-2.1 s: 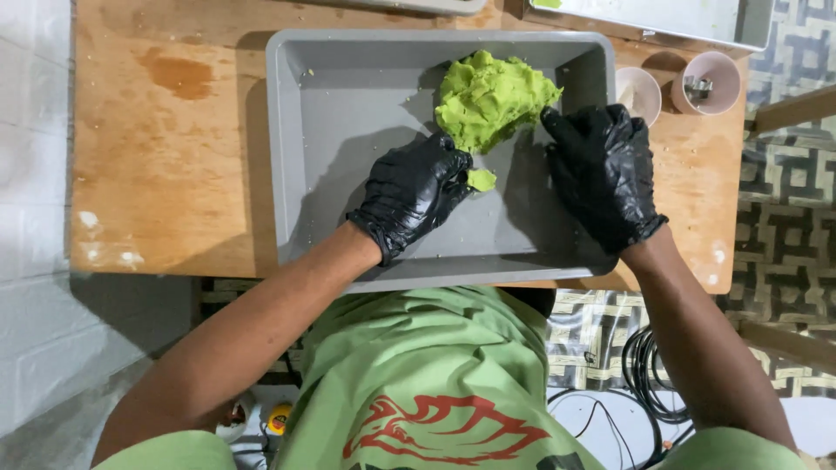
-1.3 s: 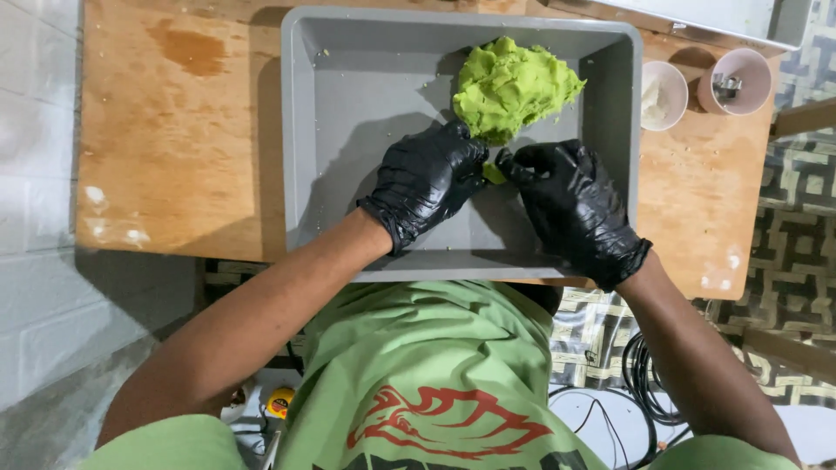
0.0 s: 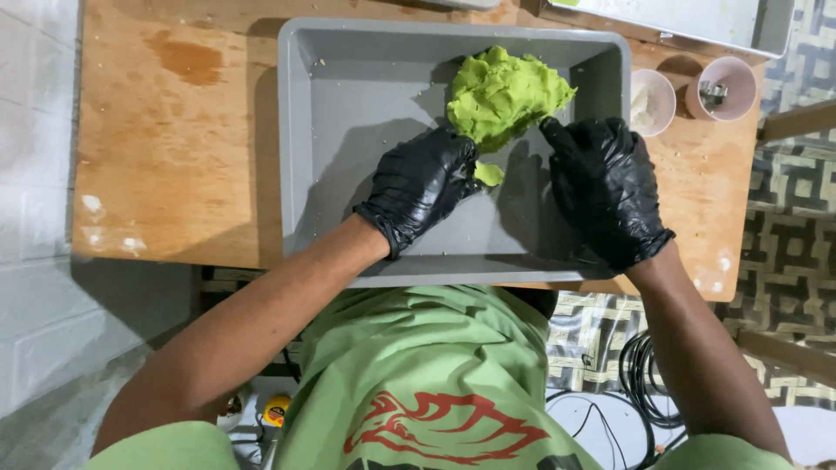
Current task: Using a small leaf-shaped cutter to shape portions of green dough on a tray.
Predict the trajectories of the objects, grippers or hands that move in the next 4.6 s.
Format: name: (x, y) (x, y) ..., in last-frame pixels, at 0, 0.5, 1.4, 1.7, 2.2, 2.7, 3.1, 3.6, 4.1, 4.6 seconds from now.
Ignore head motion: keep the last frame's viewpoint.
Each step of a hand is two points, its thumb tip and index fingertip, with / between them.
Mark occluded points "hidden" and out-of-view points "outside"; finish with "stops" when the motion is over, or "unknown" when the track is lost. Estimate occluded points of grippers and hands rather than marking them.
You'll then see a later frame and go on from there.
small metal leaf-shaped cutter: (486, 174) (488, 176) (486, 175) (489, 177) (489, 171) (474, 165) (469, 172) (478, 162) (491, 176) (490, 176)
left hand: (480, 183)/(476, 147) (474, 182)/(475, 149) (471, 187)/(476, 151) (470, 183)/(477, 144) (479, 184)/(472, 162) (464, 176)/(461, 157) (449, 166)/(451, 136) (456, 172)/(458, 143) (481, 184)/(478, 156) (486, 181)/(481, 163)
right hand: (559, 171)/(545, 127) (533, 153)/(529, 133) (518, 188)/(506, 177) (515, 194)/(498, 162) (524, 191)/(495, 169) (484, 191)/(471, 166) (476, 182)/(501, 147) (499, 189)/(508, 147) (516, 216)/(508, 158) (509, 234)/(491, 179)

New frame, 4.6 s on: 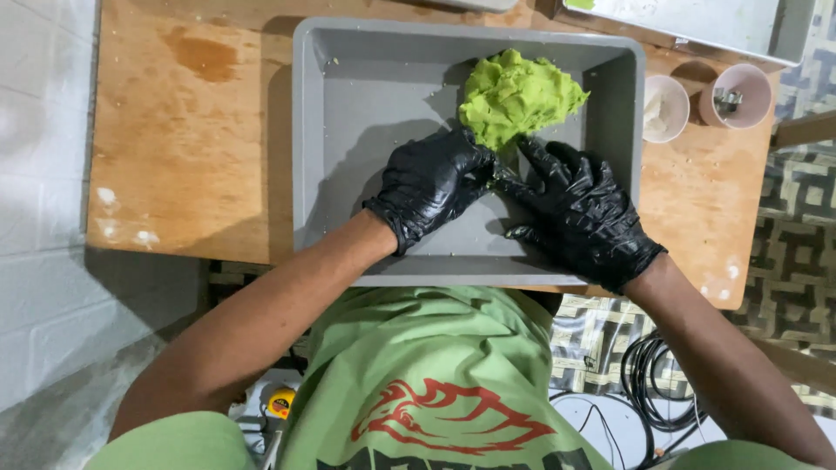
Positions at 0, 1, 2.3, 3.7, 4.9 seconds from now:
small metal leaf-shaped cutter: (496, 178) (494, 177) (496, 175) (498, 175) (522, 178)
small piece of green dough: (498, 179) (495, 181) (498, 176) (501, 176) (532, 180)
left hand: (493, 182)/(488, 165) (489, 181)/(487, 157) (489, 186)/(485, 154) (490, 184)/(473, 155) (506, 192)/(510, 156)
right hand: (514, 235)/(497, 180) (512, 228)/(500, 170) (521, 201)/(519, 175) (518, 203)/(513, 129) (556, 184)/(555, 153)

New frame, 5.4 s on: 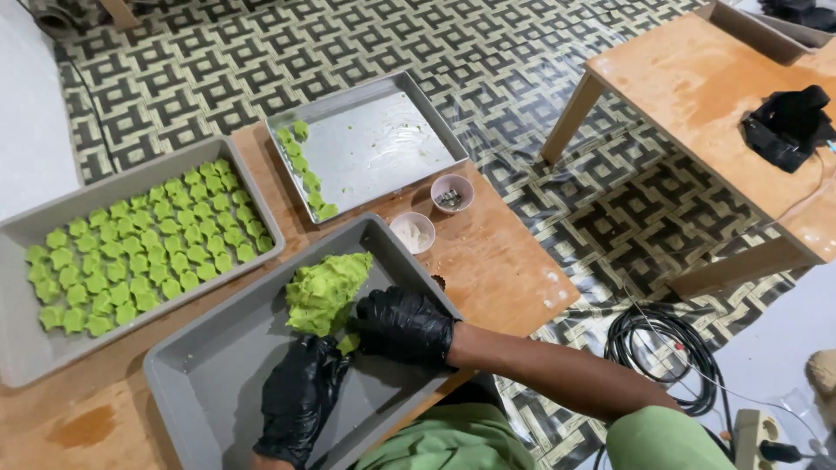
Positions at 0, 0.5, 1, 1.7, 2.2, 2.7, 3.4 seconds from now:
small metal leaf-shaped cutter: (346, 343) (345, 344) (338, 339) (323, 347) (293, 347) (301, 343) (310, 342)
small piece of green dough: (349, 343) (348, 344) (339, 339) (330, 351) (328, 354) hidden hidden
left hand: (339, 363)/(321, 340) (341, 353)/(322, 337) (331, 350)/(312, 332) (328, 348)/(308, 326) (297, 353)/(283, 341) (300, 360)/(285, 350) (302, 361)/(296, 341)
right hand: (359, 348)/(349, 331) (350, 351)/(331, 330) (353, 348)/(338, 319) (328, 355)/(310, 334) (343, 355)/(327, 328) (339, 353)/(325, 322) (348, 355)/(330, 339)

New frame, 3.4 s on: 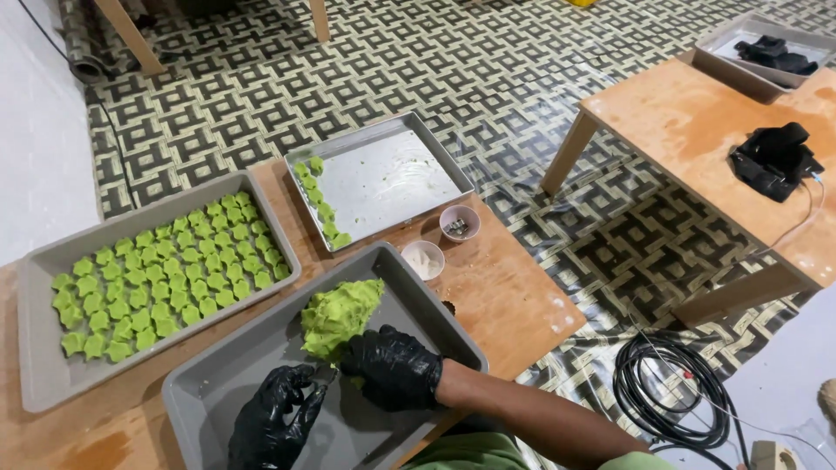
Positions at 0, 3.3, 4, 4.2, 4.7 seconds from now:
small metal leaf-shaped cutter: (324, 373) (343, 401) (338, 400) (339, 401) (340, 391)
left hand: (316, 392)/(310, 372) (352, 429)/(338, 399) (336, 412)/(319, 405) (338, 414)/(319, 407) (335, 407)/(322, 396)
right hand: (361, 387)/(343, 370) (365, 310)/(368, 308) (384, 333)/(376, 313) (373, 355)/(360, 343) (370, 355)/(357, 344)

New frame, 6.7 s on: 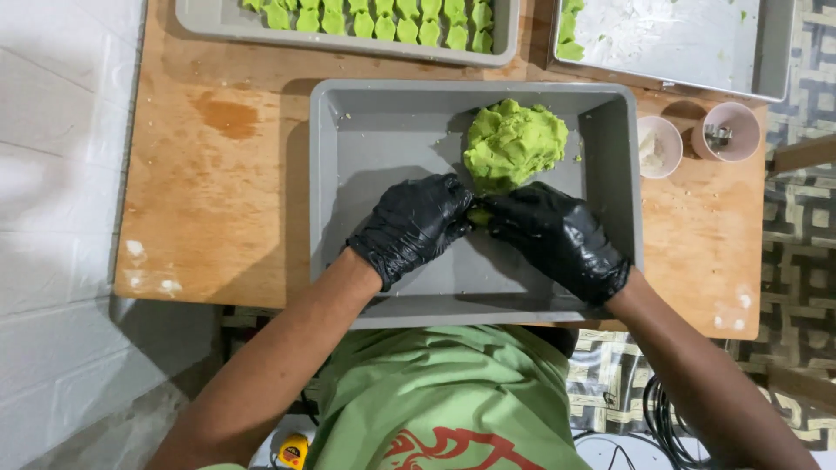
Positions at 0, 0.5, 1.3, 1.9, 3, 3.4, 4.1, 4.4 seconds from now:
right hand: (487, 228)/(482, 206) (502, 246)/(485, 220) (489, 247)/(481, 215) (487, 235)/(475, 198) (488, 230)/(479, 197) (486, 214)/(492, 195) (504, 228)/(506, 207) (496, 234)/(495, 207)

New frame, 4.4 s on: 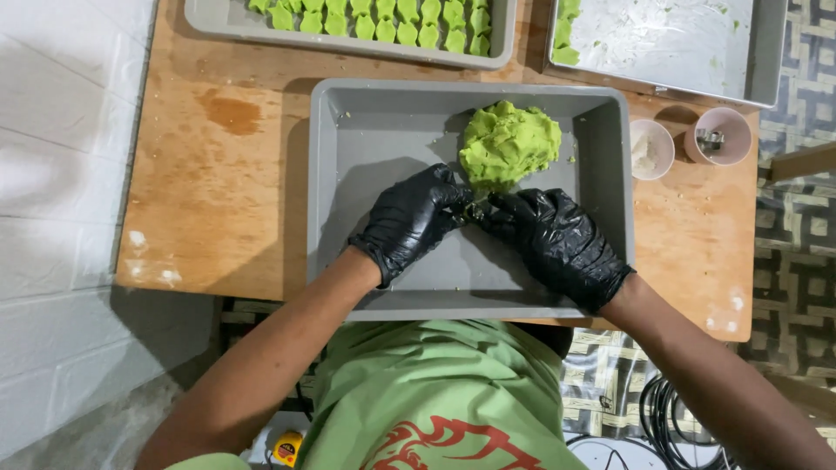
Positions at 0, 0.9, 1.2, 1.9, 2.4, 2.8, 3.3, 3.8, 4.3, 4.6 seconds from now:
left hand: (469, 216)/(476, 191) (471, 216)/(467, 189) (473, 214)/(467, 194) (468, 226)/(466, 195) stops
right hand: (490, 231)/(490, 205) (480, 259)/(470, 223) (486, 247)/(485, 209) (552, 204)/(548, 179) (525, 183)/(525, 169) (510, 210)/(512, 192) (494, 230)/(499, 203) (490, 224)/(501, 214) (493, 230)/(511, 209) (483, 250)/(479, 222)

